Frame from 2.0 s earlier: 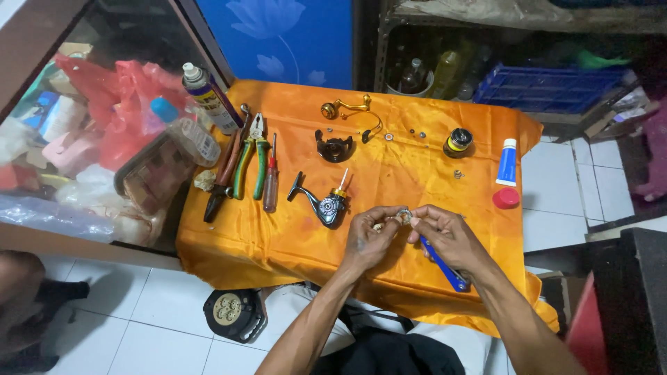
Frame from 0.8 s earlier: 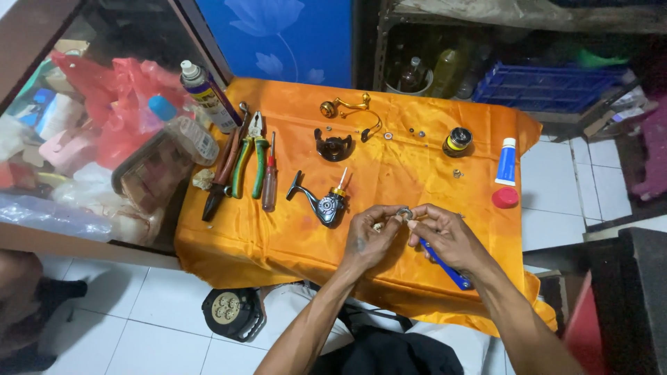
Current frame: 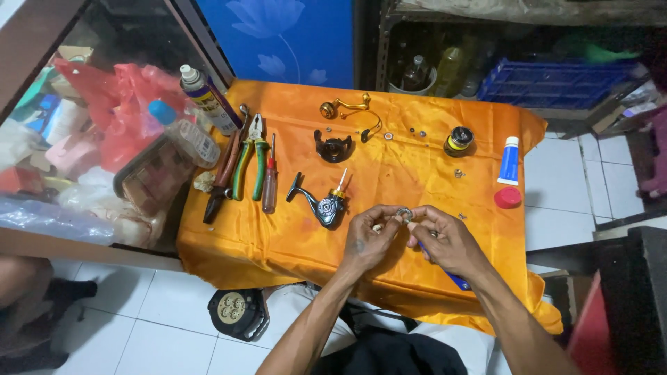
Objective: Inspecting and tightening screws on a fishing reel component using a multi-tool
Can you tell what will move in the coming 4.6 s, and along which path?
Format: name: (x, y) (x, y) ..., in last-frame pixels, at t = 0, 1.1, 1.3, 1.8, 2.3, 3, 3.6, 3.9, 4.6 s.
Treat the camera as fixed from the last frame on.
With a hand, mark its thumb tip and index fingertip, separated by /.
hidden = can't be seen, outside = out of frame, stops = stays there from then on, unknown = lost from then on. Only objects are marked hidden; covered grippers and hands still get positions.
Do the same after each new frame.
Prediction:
blue-handled multi-tool: (443, 265) (442, 265) (443, 264) (444, 262) (445, 257) (446, 261) (447, 250) (447, 251) (446, 263)
left hand: (401, 218)/(404, 209) (399, 217)/(403, 208) (400, 218)/(404, 209) (401, 217)/(402, 205) (404, 220)/(402, 208) (402, 218)/(400, 205) (404, 219)/(403, 209) (404, 219)/(403, 211) (397, 218)/(396, 228)
right hand: (417, 231)/(405, 219) (414, 232)/(403, 219) (418, 230)/(406, 220) (417, 220)/(411, 214) (408, 224)/(407, 216) (426, 215)/(414, 218) (418, 224)/(408, 217) stops

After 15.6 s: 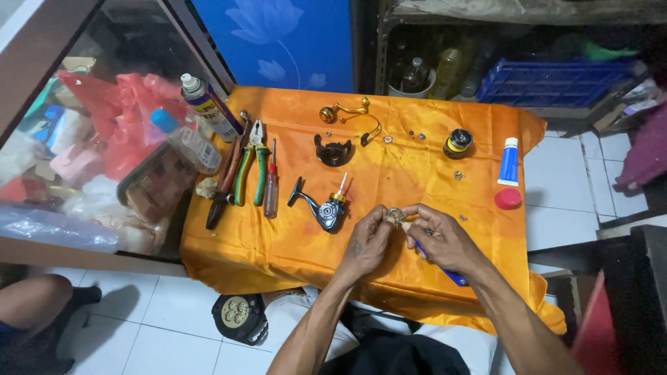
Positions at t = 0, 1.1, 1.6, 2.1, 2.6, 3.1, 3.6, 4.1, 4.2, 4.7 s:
right hand: (409, 230)/(398, 219) (406, 217)/(401, 215) (409, 213)/(399, 214) (404, 225)/(395, 221) (407, 223)/(401, 221) (407, 224)/(397, 222) (406, 230)/(397, 227) stops

